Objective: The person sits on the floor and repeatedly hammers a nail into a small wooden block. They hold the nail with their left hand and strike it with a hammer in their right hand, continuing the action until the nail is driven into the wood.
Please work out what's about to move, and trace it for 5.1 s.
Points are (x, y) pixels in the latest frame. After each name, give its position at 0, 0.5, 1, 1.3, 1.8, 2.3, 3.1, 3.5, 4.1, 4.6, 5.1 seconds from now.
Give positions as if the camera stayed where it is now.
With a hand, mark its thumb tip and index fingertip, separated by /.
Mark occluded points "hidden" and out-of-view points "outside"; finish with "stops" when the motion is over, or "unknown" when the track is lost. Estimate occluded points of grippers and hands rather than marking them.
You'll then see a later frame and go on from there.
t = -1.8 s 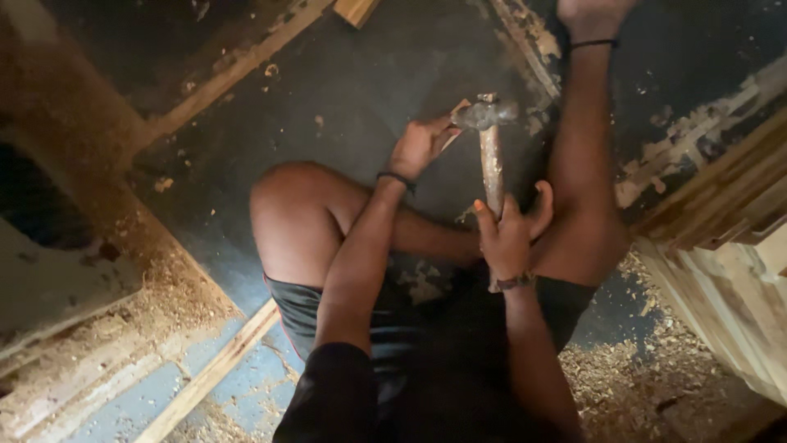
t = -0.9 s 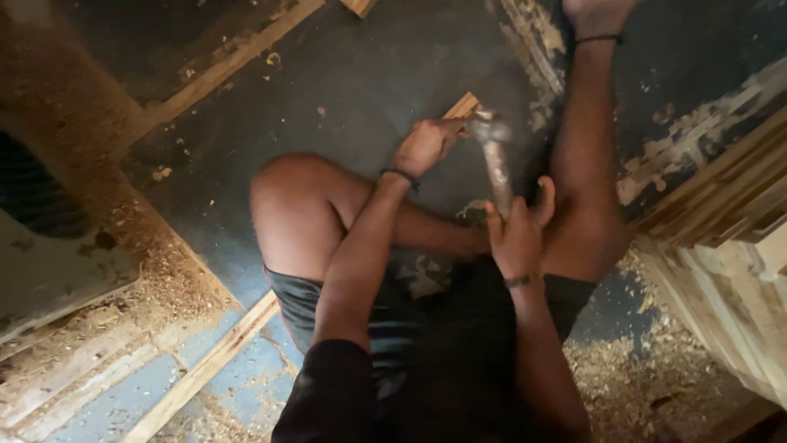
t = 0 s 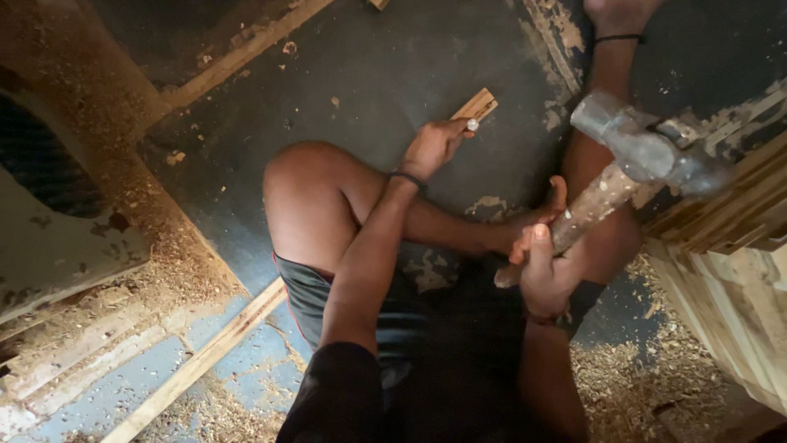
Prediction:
wooden-handled hammer: (603, 194) (544, 160) (608, 199) (547, 188) (540, 177) (591, 192) (588, 183) (543, 174) (500, 202) (511, 197) (501, 204)
large metal nail: (471, 126) (470, 124) (468, 124) (470, 125) (466, 115) (466, 119) (462, 109) (466, 113) (432, 90) (433, 107) (449, 100)
long pale wooden strip: (477, 108) (477, 108) (477, 108) (477, 108) (477, 108) (477, 108) (477, 108) (477, 108) (477, 108) (473, 117) (493, 102)
left hand: (463, 131)/(470, 121) (466, 133)/(469, 123) (463, 131)/(467, 124) (457, 132)/(468, 121) (464, 124)/(466, 112) (453, 128)/(465, 116) (462, 119)/(463, 109) (456, 122)/(462, 114) (428, 104)/(423, 100) (443, 133)/(427, 110) (459, 129)/(441, 108)
right hand: (541, 228)/(544, 223) (522, 207)/(547, 186) (550, 237)/(551, 234) (517, 217)/(545, 204) (510, 220)/(512, 222) (535, 221)/(556, 191) (534, 222)/(538, 217) (514, 205)/(547, 189) (494, 208)/(487, 218) (511, 215)/(493, 214) (492, 238)/(477, 232)

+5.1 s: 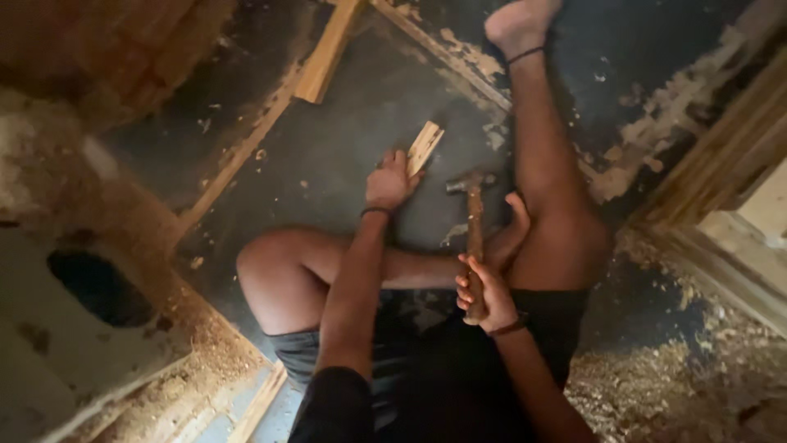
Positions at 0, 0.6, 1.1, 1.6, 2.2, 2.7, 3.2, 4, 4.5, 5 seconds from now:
wooden-handled hammer: (475, 228) (474, 220) (473, 222) (474, 224) (523, 195) (515, 190) (611, 188) (533, 169) (615, 190) (485, 169)
large metal nail: (401, 153) (412, 141) (404, 142) (399, 160) (401, 152) (423, 141) (434, 143) (433, 146) (440, 150) (431, 148)
left hand: (422, 173)/(402, 160) (418, 142)/(422, 141) (409, 144)/(422, 139) (410, 163)/(415, 161) (408, 157)/(411, 153) (427, 150)/(427, 143) (432, 150)/(434, 141) (434, 153)/(434, 146) stops
right hand: (475, 261)/(461, 259) (469, 253)/(459, 258) (467, 252)/(460, 258) (464, 254)/(466, 258) (485, 265)/(494, 253) (488, 260)/(507, 264) (515, 249)/(551, 226) (502, 245)/(519, 241) (516, 240)/(565, 209) (482, 241)/(502, 208)

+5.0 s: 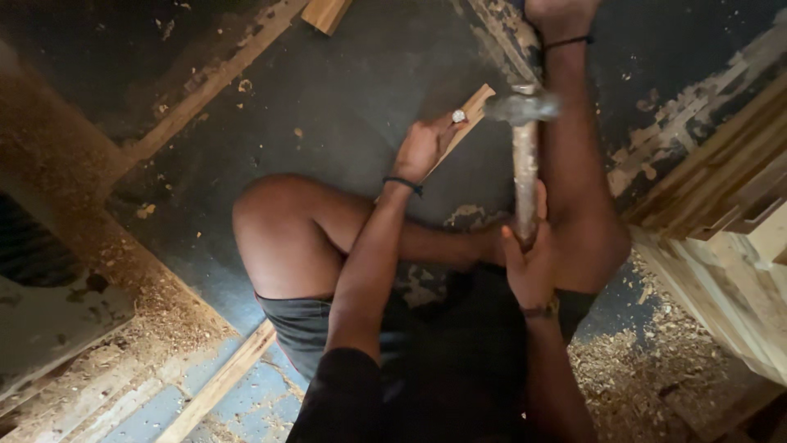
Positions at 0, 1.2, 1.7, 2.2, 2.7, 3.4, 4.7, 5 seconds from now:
wooden-handled hammer: (525, 154) (547, 162) (656, 199) (519, 162) (708, 231) (515, 160) (614, 178) (691, 227)
large metal nail: (457, 117) (461, 118) (462, 123) (461, 128) (460, 124) (440, 110) (451, 116) (453, 115)
left hand: (458, 126)/(463, 118) (462, 129)/(461, 118) (457, 132)/(459, 124) (455, 142)/(458, 134) (460, 132)/(457, 126) (445, 120)/(447, 117) (451, 123)/(452, 111) (452, 122)/(452, 116)
right hand: (508, 229)/(536, 198) (518, 236)/(533, 227) (548, 239)/(581, 222) (508, 238)/(525, 236) (564, 245)/(572, 235) (499, 233)/(519, 223) (531, 239)/(540, 232) (569, 239)/(586, 231)

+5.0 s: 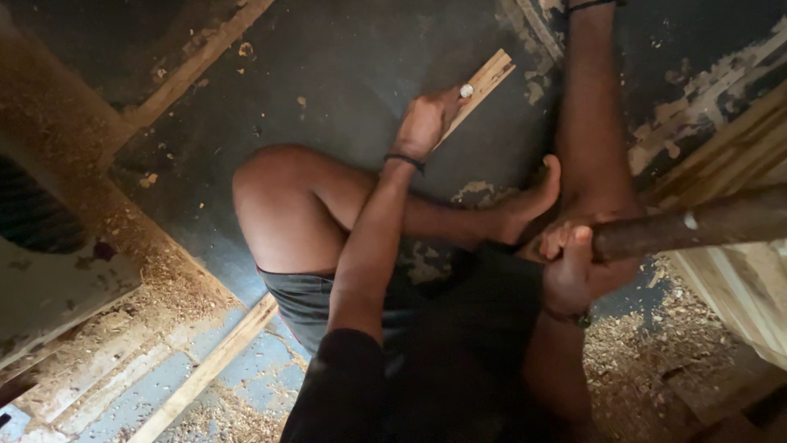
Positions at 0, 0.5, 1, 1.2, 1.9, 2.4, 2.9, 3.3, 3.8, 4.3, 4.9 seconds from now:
wooden-handled hammer: (713, 221) (497, 143) (673, 155) (706, 181) (531, 137) (636, 155) (511, 152) (666, 180) (494, 137) (636, 147) (500, 139)
left hand: (463, 99)/(464, 94) (451, 115)/(452, 110) (456, 103)/(458, 92) (458, 100)/(459, 88) (460, 102)/(461, 89) (460, 105)/(457, 99) (458, 109)/(456, 100) (460, 106)/(461, 95) (455, 121)/(455, 114) (466, 112)/(463, 102) (455, 120)/(468, 110)
right hand: (581, 229)/(599, 221) (492, 218)/(515, 211) (560, 228)/(578, 213) (568, 231)/(587, 216) (509, 218)/(526, 217) (541, 213)/(560, 206) (498, 223)/(517, 215) (556, 229)/(577, 216) (500, 211)/(519, 204) (540, 224)/(546, 222) (498, 212)/(518, 209)

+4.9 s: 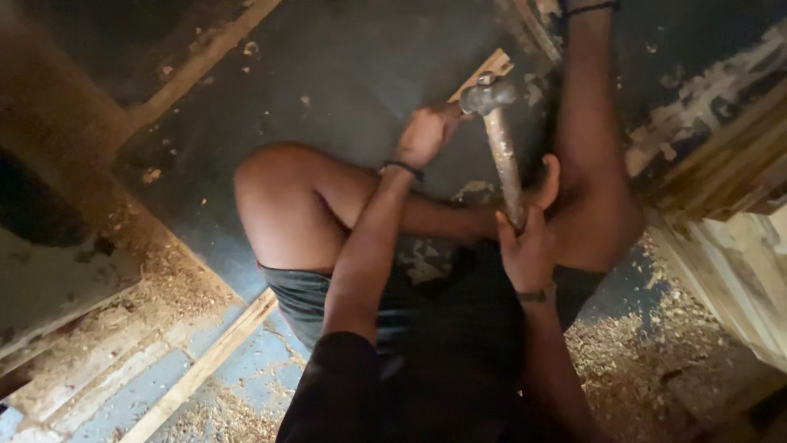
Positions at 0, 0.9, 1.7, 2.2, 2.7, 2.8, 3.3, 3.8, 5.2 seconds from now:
wooden-handled hammer: (499, 138) (558, 164) (712, 249) (520, 141) (652, 181) (674, 194) (511, 134) (601, 134) (576, 145)
large metal nail: (466, 103) (468, 107) (463, 109) (467, 108) (456, 105) (457, 104) (459, 103) (435, 92) (448, 91)
left hand: (455, 120)/(468, 110) (460, 115)/(466, 102) (459, 115)/(461, 106) (458, 118)/(462, 110) (454, 115)/(454, 103) (458, 113)/(456, 104) (451, 114)/(459, 106) (441, 99)/(444, 95) (453, 97)/(451, 88)
right hand: (498, 210)/(517, 208) (517, 218)/(534, 217) (579, 246)/(584, 234) (505, 222)/(520, 220) (552, 242)/(561, 233) (553, 237)/(570, 226) (499, 213)/(516, 210) (535, 213)/(536, 218) (521, 214)/(527, 210)

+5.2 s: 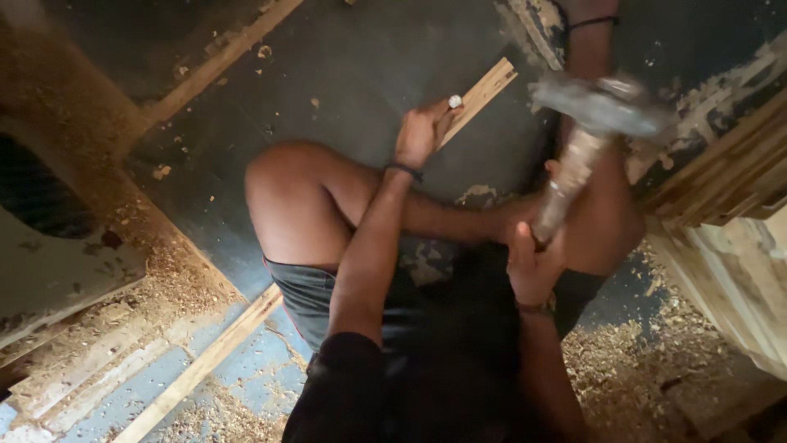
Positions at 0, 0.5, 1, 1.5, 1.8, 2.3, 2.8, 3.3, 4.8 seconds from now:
wooden-handled hammer: (578, 158) (553, 161) (578, 149) (510, 135) (517, 170) (503, 184) (492, 186) (489, 190) (544, 171)
large metal nail: (454, 103) (459, 106) (452, 104) (461, 107) (451, 104) (425, 118) (432, 111) (451, 109) (470, 101)
long pale wooden strip: (484, 90) (484, 90) (484, 90) (484, 90) (484, 90) (463, 101) (465, 94) (486, 94) (500, 91)
left hand: (459, 109)/(457, 101) (456, 115)/(458, 107) (453, 115)/(450, 109) (459, 116)/(458, 107) (449, 111)/(449, 100) (430, 133)/(421, 122) (446, 138)/(423, 115) (451, 117)/(441, 112) (471, 112)/(471, 105)
right hand: (524, 224)/(530, 221) (519, 214)/(538, 209) (518, 227)/(530, 219) (498, 207)/(519, 199) (492, 222)/(494, 228) (492, 215)/(486, 220) (478, 216)/(473, 221) (484, 199)/(478, 202) (512, 182)/(518, 184)

